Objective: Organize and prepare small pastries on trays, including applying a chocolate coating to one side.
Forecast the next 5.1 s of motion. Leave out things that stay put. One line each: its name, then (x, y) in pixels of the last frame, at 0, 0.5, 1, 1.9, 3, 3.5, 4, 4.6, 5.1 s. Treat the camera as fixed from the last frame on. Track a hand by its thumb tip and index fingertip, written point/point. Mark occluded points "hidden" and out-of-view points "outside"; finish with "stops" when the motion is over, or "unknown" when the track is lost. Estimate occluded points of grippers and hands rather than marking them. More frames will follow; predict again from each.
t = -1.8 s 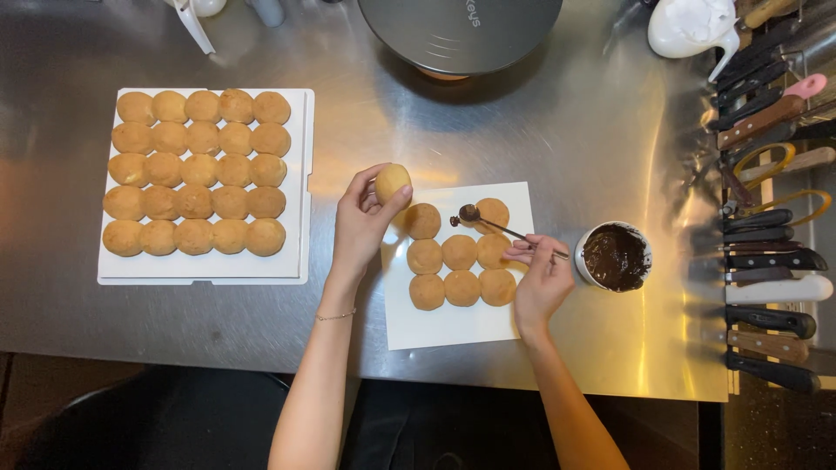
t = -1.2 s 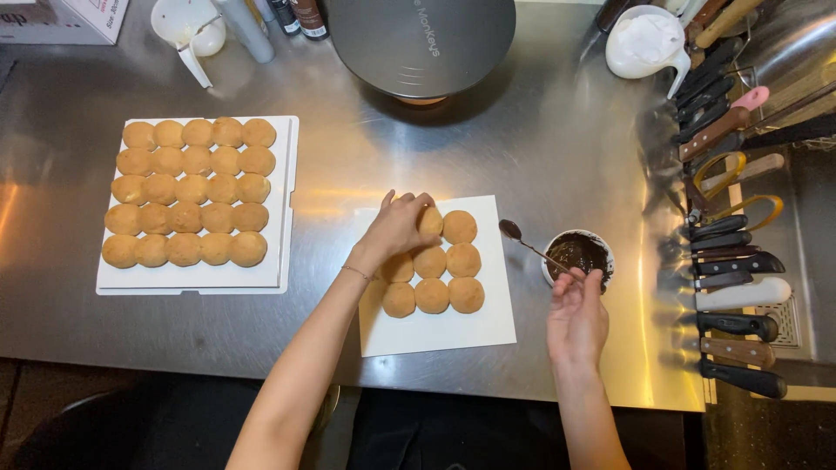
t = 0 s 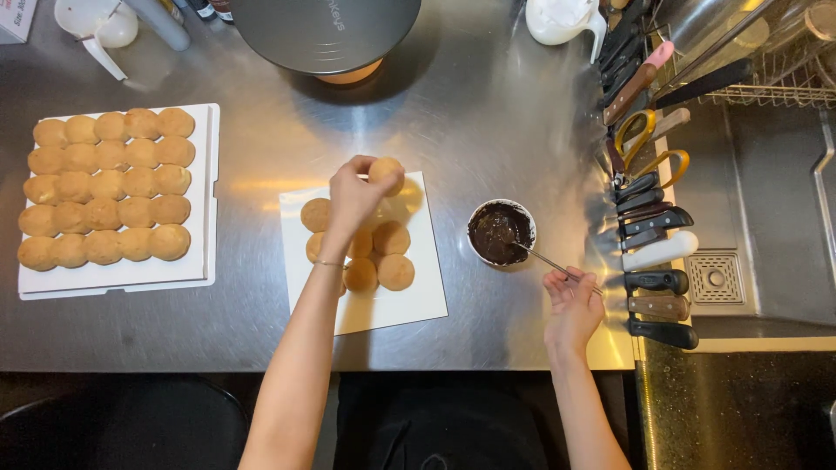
long metal spoon: (549, 262) (555, 241) (464, 235) (509, 226) (542, 265) (572, 247) (392, 254) (393, 256) (437, 250)
round golden pastry: (385, 175) (331, 176) (362, 170) (400, 188) (364, 221) stops
round golden pastry: (317, 248) (317, 248) (317, 248) (317, 248) (317, 248) (256, 273) (154, 281) (231, 263) (275, 262)
left hand: (398, 176)/(377, 166) (331, 163)/(339, 159) (378, 178)/(372, 163) (423, 196)/(406, 168) (327, 240)/(294, 228) (354, 256)/(325, 229) (274, 247)/(293, 237) (308, 237)/(326, 228) (330, 239)/(336, 234)
right hand: (595, 275)/(571, 271) (615, 257)/(586, 253) (472, 256)/(473, 250) (557, 237)/(534, 238) (552, 274)/(543, 273) (615, 270)/(593, 268) (418, 267)/(414, 265) (407, 279)/(408, 274) (476, 248)/(459, 250)

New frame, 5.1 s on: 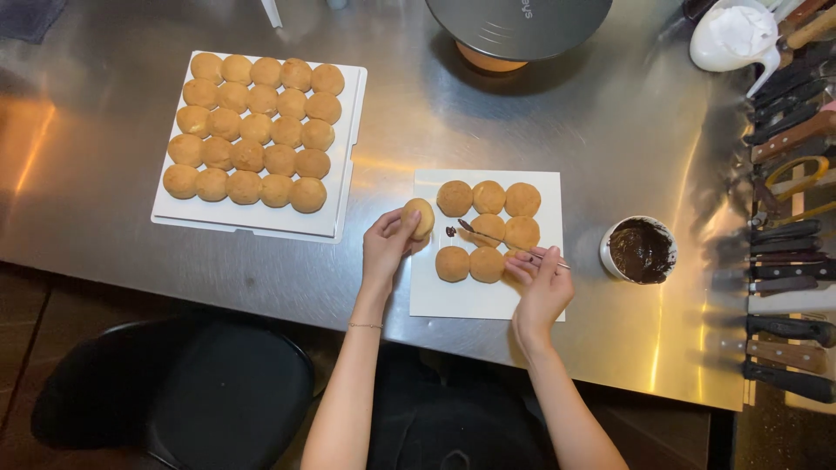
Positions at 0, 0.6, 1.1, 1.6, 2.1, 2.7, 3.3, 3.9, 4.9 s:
long metal spoon: (512, 245) (549, 262) (580, 269) (599, 274) (626, 272) (605, 278) (504, 271) (426, 265) (505, 270)
round golden pastry: (452, 264) (452, 264) (452, 264) (452, 264) (452, 264) (393, 260) (342, 260) (336, 254) (389, 255)
left hand: (413, 213)/(413, 210) (434, 225)/(405, 209) (400, 192)/(395, 196) (407, 209)/(396, 208) (385, 231)/(373, 225) (395, 269)/(371, 240) (354, 258)/(341, 247) (368, 259)/(344, 235) (409, 271)/(377, 232)
right hand: (555, 251)/(533, 251) (605, 284)/(576, 279) (642, 298)/(612, 289) (654, 298)/(623, 289) (668, 298)/(645, 289) (635, 295)/(619, 288) (557, 291)/(533, 283) (439, 289)/(438, 279) (552, 285)/(531, 285)

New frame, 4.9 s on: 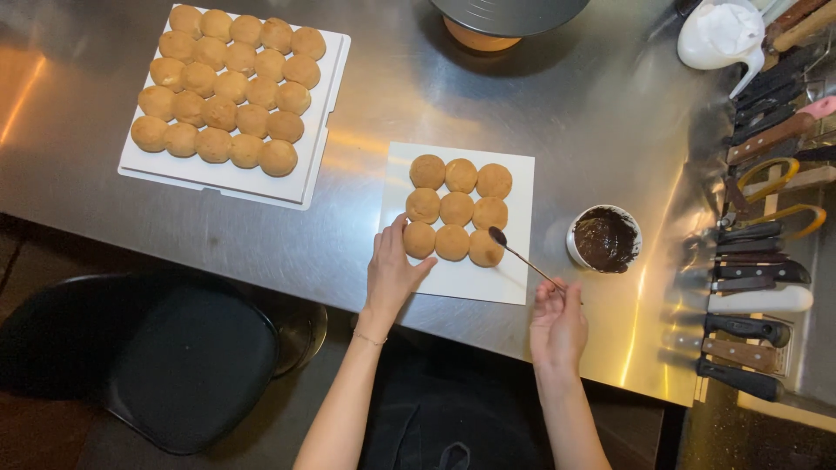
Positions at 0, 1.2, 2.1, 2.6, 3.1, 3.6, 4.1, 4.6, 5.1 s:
long metal spoon: (530, 265) (639, 290) (500, 269) (501, 262) (515, 261) (576, 265) (613, 275) (648, 270) (622, 274)
round golden pastry: (418, 239) hidden (456, 228) stops
round golden pastry: (452, 243) (457, 240) (394, 228) (412, 225) (437, 238) (444, 241) (468, 234) stops
left hand: (433, 257)/(403, 215) (447, 257)/(436, 221) (392, 237)/(377, 211) (415, 242)/(397, 210) (437, 257)/(408, 213) (438, 260)/(434, 224) (435, 242)/(395, 207) (481, 270)/(460, 224) (477, 255)/(458, 221)
right hand: (579, 285)/(556, 283) (673, 314)/(648, 303) (491, 295)/(496, 284) (499, 288)/(504, 280) (561, 284)/(538, 280) (628, 293)/(598, 283) (659, 303)/(627, 292) (683, 302)/(660, 289) (634, 294)/(623, 288)

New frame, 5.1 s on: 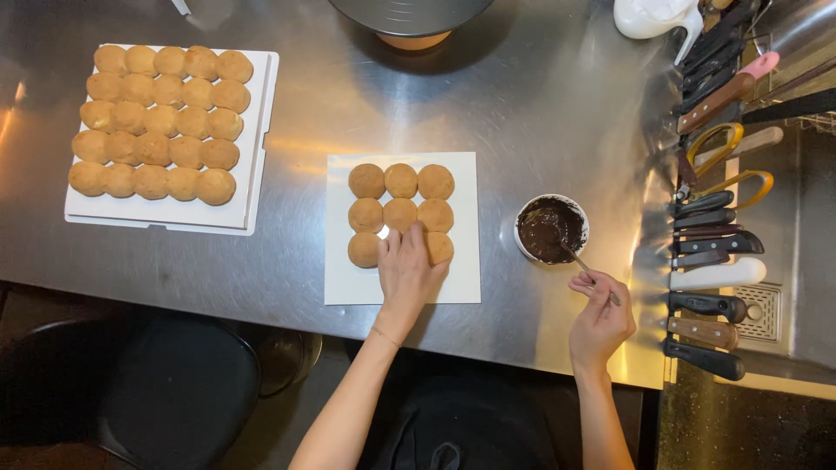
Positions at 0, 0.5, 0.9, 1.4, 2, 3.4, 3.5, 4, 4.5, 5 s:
long metal spoon: (581, 264) (602, 261) (602, 261) (602, 261) (602, 261) (602, 261) (602, 261) (562, 266) (580, 261) (510, 278)
round golden pastry: (438, 248) (438, 248) (438, 248) (438, 248) (438, 248) (438, 248) (438, 248) (474, 261) (398, 249) (339, 276)
left hand: (447, 258)/(423, 227) (411, 220)/(389, 202) (433, 197)/(463, 167) (449, 197)/(463, 159) (437, 226)/(449, 190) (463, 267)/(436, 229) (459, 264)/(432, 228) (456, 250)/(429, 222) (370, 226)/(380, 211) (363, 259)/(339, 231)
right hand: (604, 279)/(594, 273) (575, 290)/(575, 286) (480, 191)/(489, 179) (486, 196)/(484, 174) (495, 219)/(499, 203) (561, 310)/(559, 299) (584, 303)/(592, 290) (561, 281)/(558, 271) (627, 282)/(602, 274) (552, 282)/(529, 279)

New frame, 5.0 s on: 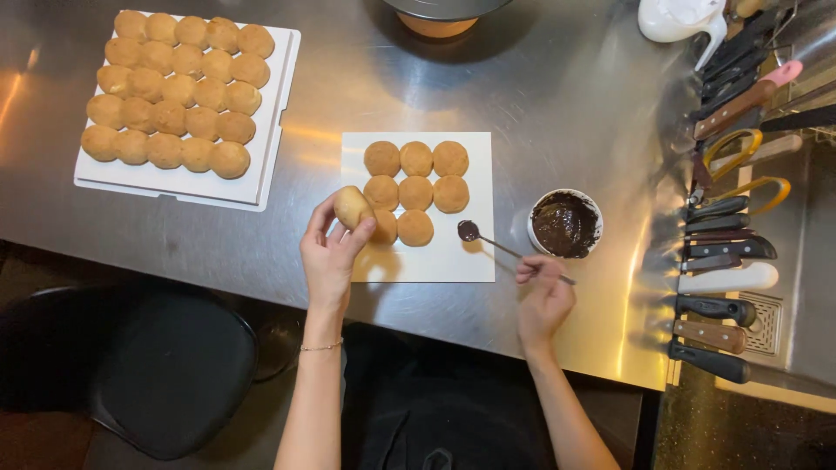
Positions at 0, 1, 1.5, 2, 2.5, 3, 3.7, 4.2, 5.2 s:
long metal spoon: (512, 252) (471, 248) (489, 256) (568, 253) (612, 268) (622, 267) (572, 248) (584, 260) (471, 205)
round golden pastry: (353, 208) (362, 215) (380, 218) (443, 225) (461, 223) (468, 215) stops
round golden pastry: (451, 193) (451, 193) (451, 193) (451, 193) (451, 193) (451, 193) (451, 193) (438, 193) (415, 155)
left hand: (368, 222)/(346, 194) (395, 234)/(362, 198) (411, 232)/(374, 197) (449, 244)/(424, 197) (460, 242)/(434, 209) (450, 249)/(459, 222) (462, 203)/(432, 182) (447, 209)/(427, 182) (428, 163)/(405, 146)
right hand: (551, 264)/(528, 261) (484, 269)/(482, 261) (532, 271)/(509, 268) (606, 281)/(585, 275) (654, 303)/(629, 291) (666, 306)/(640, 292) (575, 276)/(576, 271) (621, 284)/(598, 277) (472, 246)/(476, 233)

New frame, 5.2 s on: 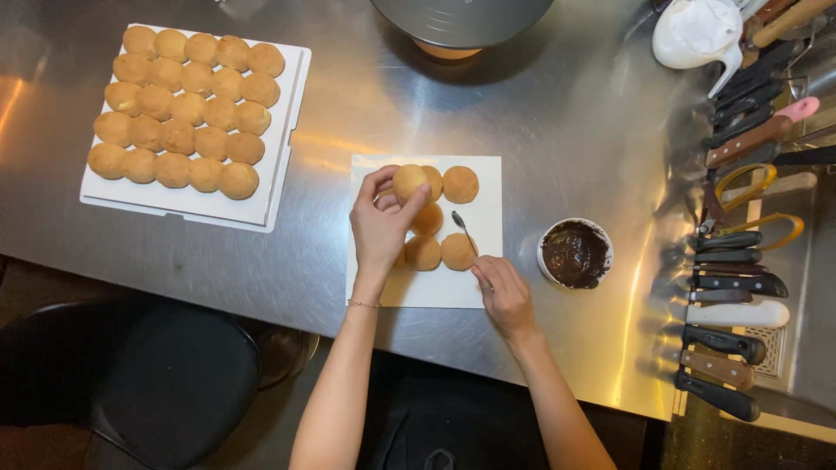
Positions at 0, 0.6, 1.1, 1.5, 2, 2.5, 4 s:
long metal spoon: (469, 240) (511, 241) (569, 270) (619, 300) (622, 308) stops
round golden pastry: (410, 184) (421, 189) (454, 220) (460, 226) (472, 232) (486, 241) (486, 241)
left hand: (423, 190)/(400, 171) (433, 194)/(408, 177) (465, 226)/(440, 197) (471, 233)/(446, 207) (479, 231)/(478, 218) (392, 234)/(383, 214) (397, 269)/(398, 241)
right hand: (470, 270)/(474, 258) (521, 253)/(514, 245) (613, 295)/(586, 286) (658, 328)/(628, 313) (605, 329)/(587, 335) (499, 229)/(518, 208) (529, 266)/(546, 251)

